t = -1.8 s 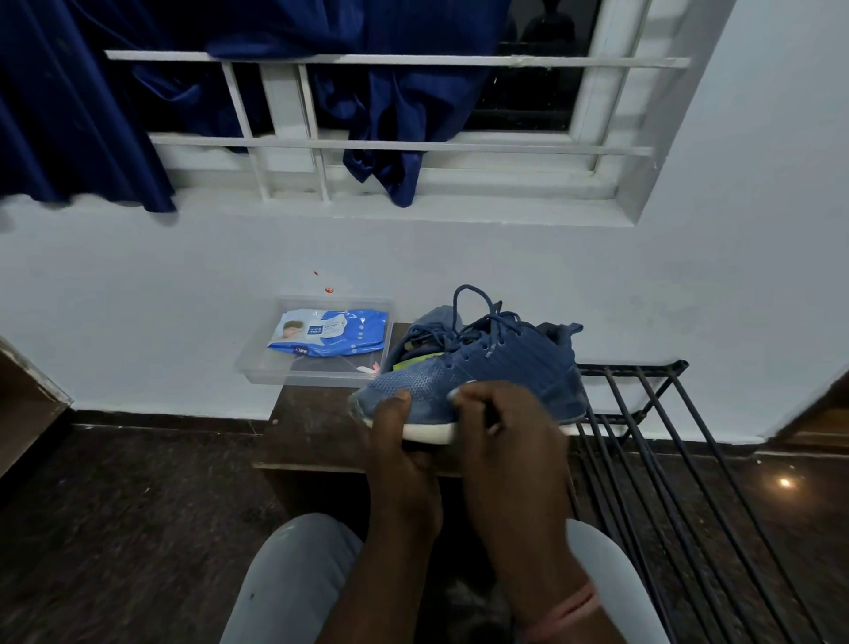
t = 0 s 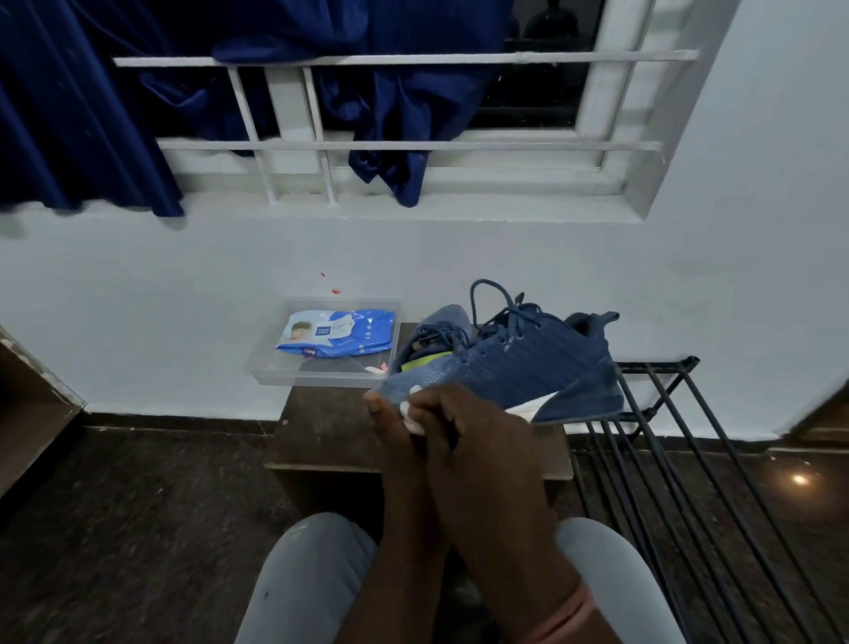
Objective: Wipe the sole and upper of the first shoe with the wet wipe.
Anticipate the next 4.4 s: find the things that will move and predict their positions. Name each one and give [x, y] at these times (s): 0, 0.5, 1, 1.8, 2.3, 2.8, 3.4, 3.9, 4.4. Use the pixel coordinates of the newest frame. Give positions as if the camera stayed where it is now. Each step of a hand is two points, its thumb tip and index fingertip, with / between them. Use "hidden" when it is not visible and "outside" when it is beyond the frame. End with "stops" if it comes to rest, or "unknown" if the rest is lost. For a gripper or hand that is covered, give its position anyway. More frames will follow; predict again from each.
blue sneaker: hidden hidden [496, 384] [505, 415] [495, 417] [488, 419] [489, 418] [494, 415] [487, 415]
white wet wipe: [410, 410] [482, 390] [543, 373] [514, 427] [546, 405] [553, 402] [515, 417] [571, 421] [561, 400]

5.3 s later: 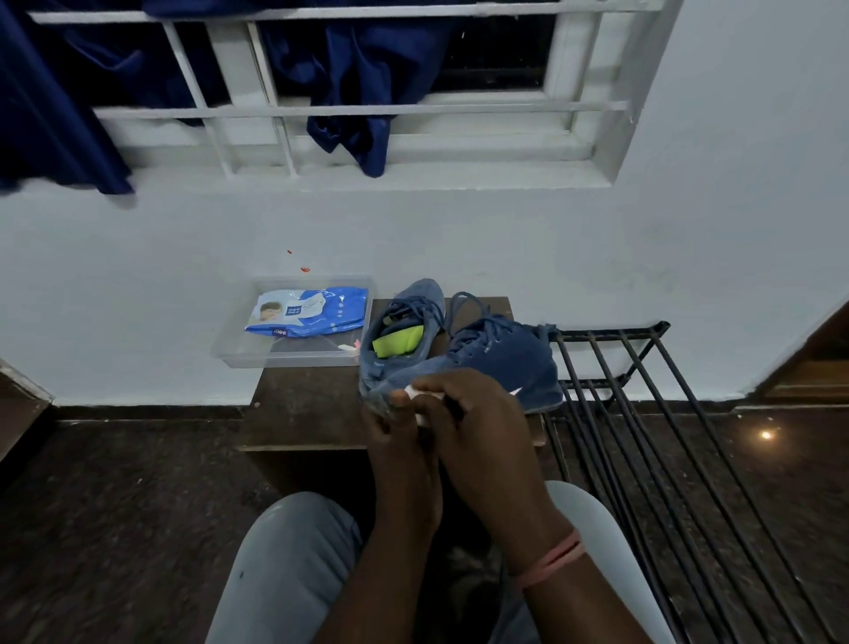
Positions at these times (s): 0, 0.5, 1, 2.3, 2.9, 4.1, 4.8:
blue sneaker: [480, 364] [480, 369] [486, 404] [482, 394] [486, 394] [480, 396] [479, 395]
white wet wipe: [418, 397] [459, 388] [456, 446] [443, 444] [436, 463] [482, 422] [478, 427]
left hand: [399, 384]/[403, 387] [425, 393]/[405, 378] [412, 441]/[421, 418] [422, 444]/[423, 423] [422, 454]/[418, 422] [434, 462]/[428, 422] [430, 463]/[420, 421]
right hand: [426, 393]/[417, 388] [469, 389]/[460, 383] [464, 453]/[455, 443] [445, 445]/[442, 442] [434, 467]/[428, 461] [485, 425]/[480, 421] [480, 428]/[475, 431]

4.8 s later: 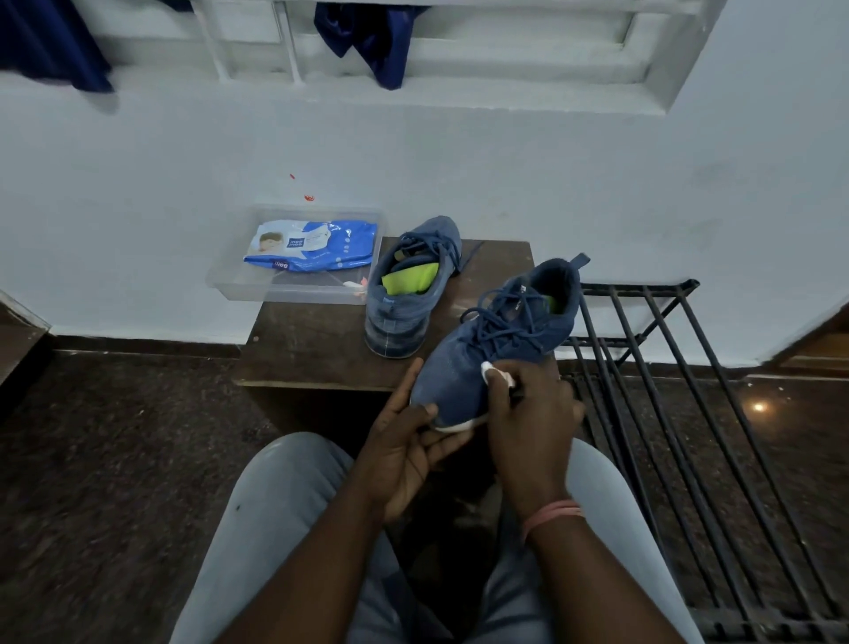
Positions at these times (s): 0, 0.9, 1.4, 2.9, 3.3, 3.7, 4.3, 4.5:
white wet wipe: [495, 374] [442, 405] [471, 393] [465, 393] [445, 401] [439, 396] [444, 413] [467, 429]
left hand: [441, 409]/[430, 366] [431, 406]/[424, 366] [429, 401]/[425, 365] [405, 388]/[402, 371] [427, 404]/[435, 401] [406, 395]/[417, 395] [446, 415]/[417, 378] [455, 445]/[446, 384]
right hand: [497, 376]/[492, 378] [433, 408]/[426, 407] [472, 392]/[466, 405] [470, 410]/[472, 371] [458, 412]/[459, 383] [456, 402]/[452, 402] [467, 392]/[456, 399] [495, 377]/[472, 399]

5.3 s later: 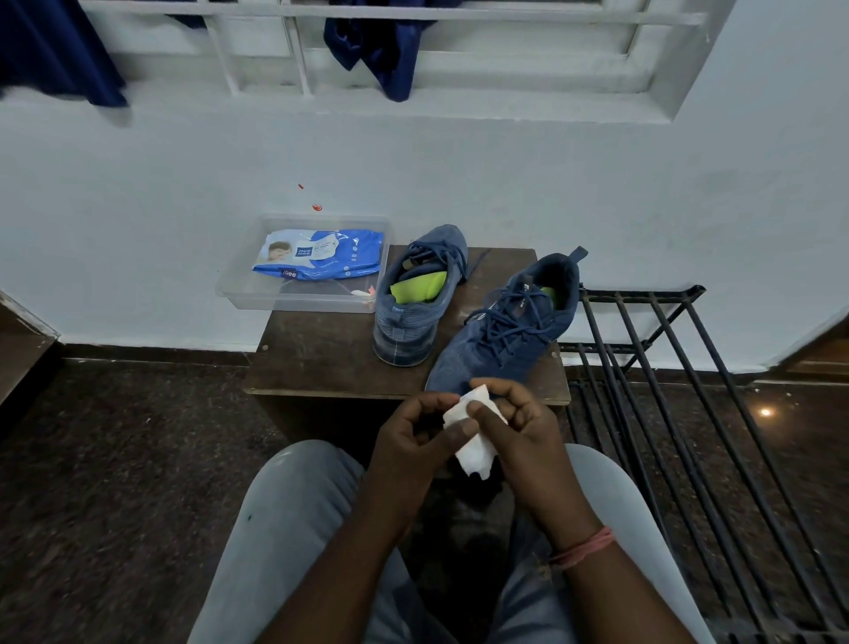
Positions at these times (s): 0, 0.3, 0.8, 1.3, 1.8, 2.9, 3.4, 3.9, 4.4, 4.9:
white wet wipe: [475, 432] [451, 433] [455, 371] [442, 364] [422, 391] [426, 371] [458, 366] [444, 399] [478, 354] [465, 363]
left hand: [473, 425]/[458, 404] [432, 411]/[426, 406] [433, 400]/[451, 401] [423, 403]/[442, 389] [429, 398]/[443, 389] [434, 400]/[441, 390] [438, 401]/[444, 391] [423, 384]/[453, 393] [456, 401]/[466, 406] [460, 406]/[470, 411]
right hand: [474, 406]/[474, 384] [458, 423]/[455, 397] [463, 396]/[452, 372] [439, 419]/[428, 371] [438, 404]/[429, 405] [440, 381]/[434, 375] [471, 377]/[471, 375] [455, 407]/[443, 397] [492, 377]/[491, 367] [471, 369]/[480, 375]

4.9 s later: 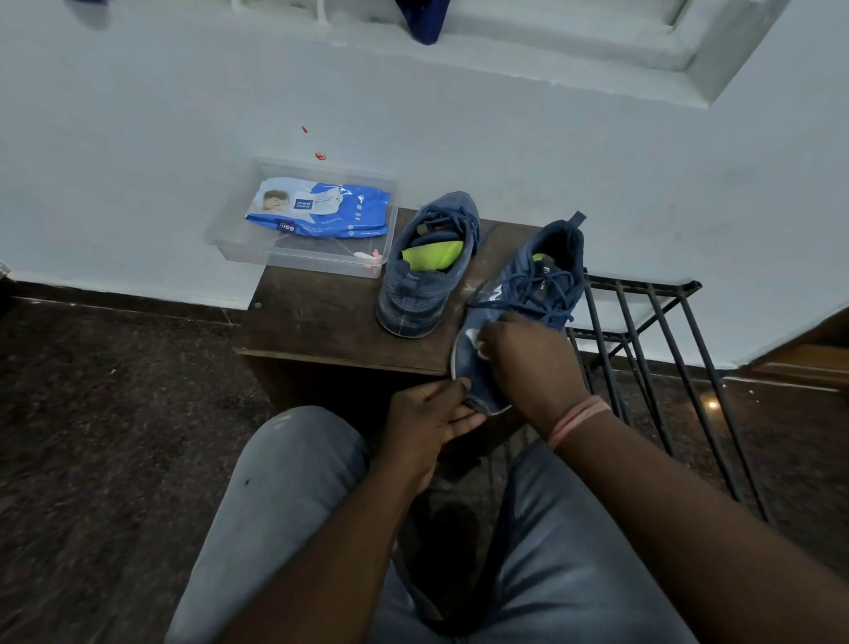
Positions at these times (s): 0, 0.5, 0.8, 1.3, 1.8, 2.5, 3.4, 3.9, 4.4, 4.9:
white wet wipe: [476, 340] [472, 338] [457, 370] [450, 363] [459, 354] [480, 344] [461, 349] [456, 371] [460, 375] [467, 359]
right hand: [483, 347]/[490, 353] [484, 343]/[487, 353] [471, 369]/[463, 368] [466, 367]/[457, 361] [481, 364]/[473, 359] [491, 367]/[488, 373] [476, 349]/[482, 362] [474, 364]/[480, 381] [480, 370]/[491, 391] [471, 348]/[488, 367]

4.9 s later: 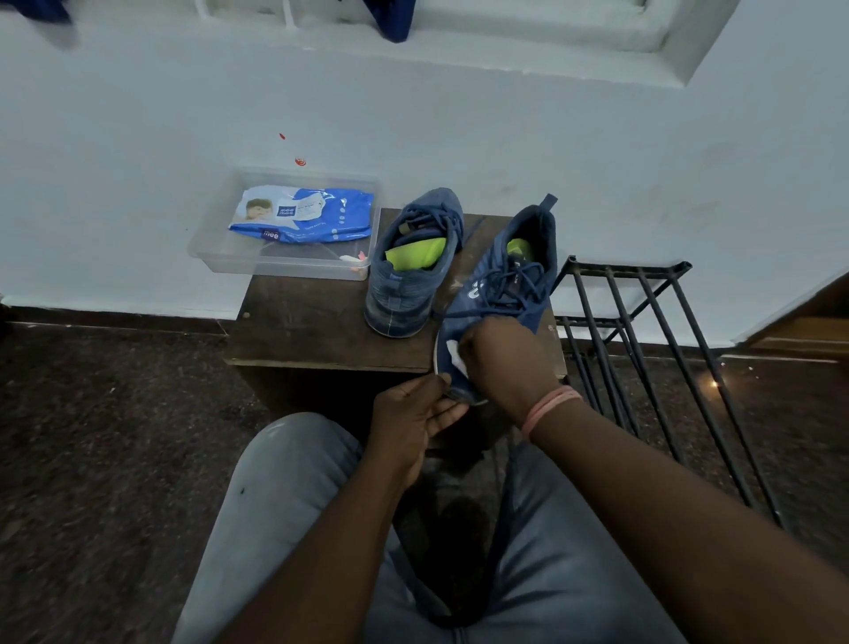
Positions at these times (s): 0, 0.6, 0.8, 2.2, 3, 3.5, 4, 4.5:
white wet wipe: [456, 355] [504, 369] [485, 381] [476, 393] [450, 387] [460, 380] [447, 371] [463, 366]
left hand: [447, 380]/[457, 383] [420, 373]/[428, 373] [412, 367]/[419, 370] [410, 349]/[437, 364] [413, 375]/[427, 369] [431, 405]/[428, 355] [429, 388]/[400, 332] [438, 390]/[433, 360]
right hand: [460, 343]/[478, 362] [500, 370]/[484, 358] [496, 381]/[479, 367] [513, 366]/[503, 365] [481, 385]/[489, 349] [498, 371]/[500, 342] [484, 392]/[487, 355] [504, 371]/[508, 368]

